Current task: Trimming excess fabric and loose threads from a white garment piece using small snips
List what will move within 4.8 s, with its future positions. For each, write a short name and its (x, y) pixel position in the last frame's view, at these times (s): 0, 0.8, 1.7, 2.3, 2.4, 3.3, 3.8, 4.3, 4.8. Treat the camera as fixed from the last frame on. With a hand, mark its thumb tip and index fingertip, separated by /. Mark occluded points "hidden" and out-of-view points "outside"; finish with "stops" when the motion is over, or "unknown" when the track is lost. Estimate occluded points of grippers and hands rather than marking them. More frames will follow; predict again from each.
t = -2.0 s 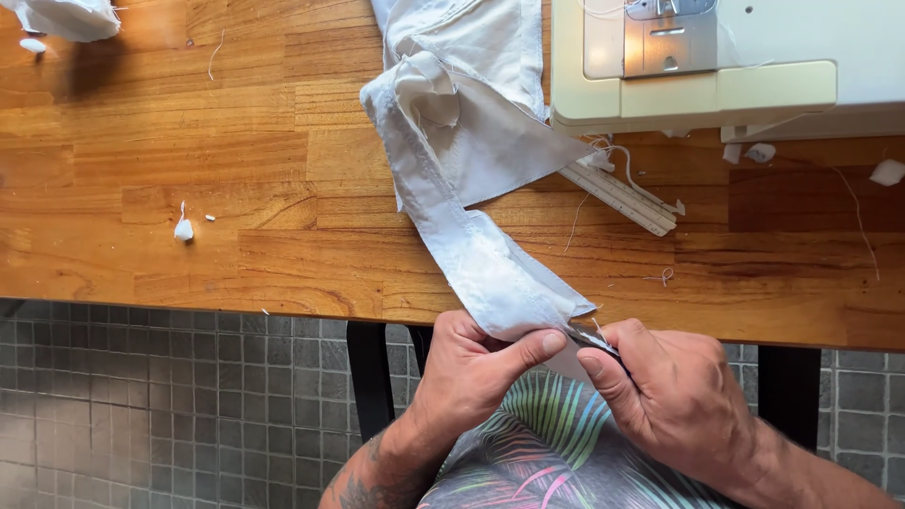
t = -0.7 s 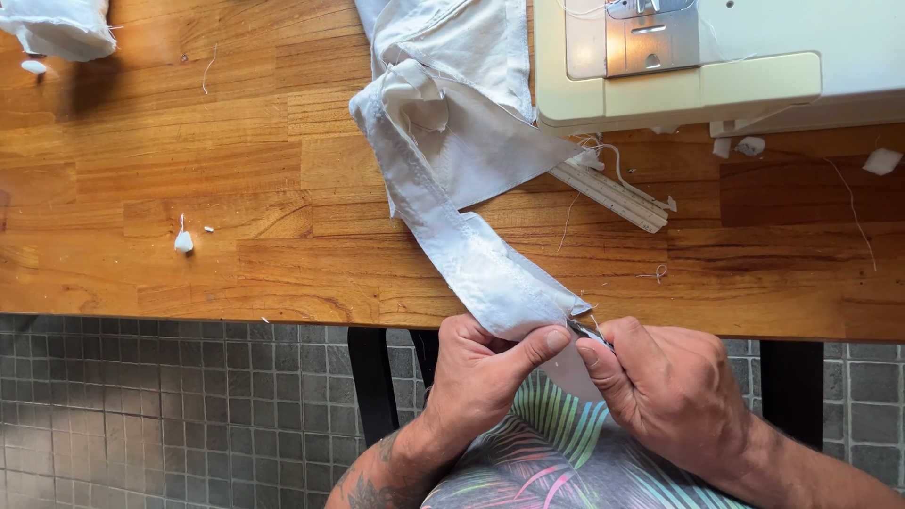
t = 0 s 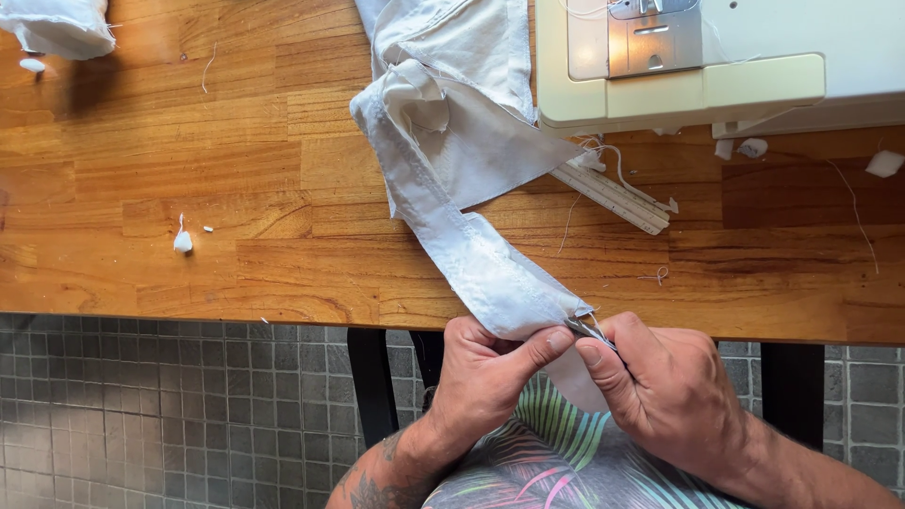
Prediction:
small metal thread snips: (594, 334) (594, 326) (590, 327) (591, 323) (589, 322) (640, 386) (607, 337) (618, 357) (620, 348)
left hand: (566, 337)/(566, 330) (560, 327)/(567, 313) (557, 322)/(562, 312) (560, 322)/(568, 313) (558, 323)/(565, 317) (553, 315)/(554, 305) (548, 321)/(553, 321) (554, 326)/(555, 316) (558, 329)/(560, 315)
right hand: (590, 353)/(605, 352) (591, 346)/(609, 350) (585, 345)/(602, 341) (586, 340)/(607, 341) (590, 343)/(607, 347) (609, 400)/(619, 332) (611, 353)/(587, 321) (599, 374)/(612, 331) (602, 356)/(607, 331)

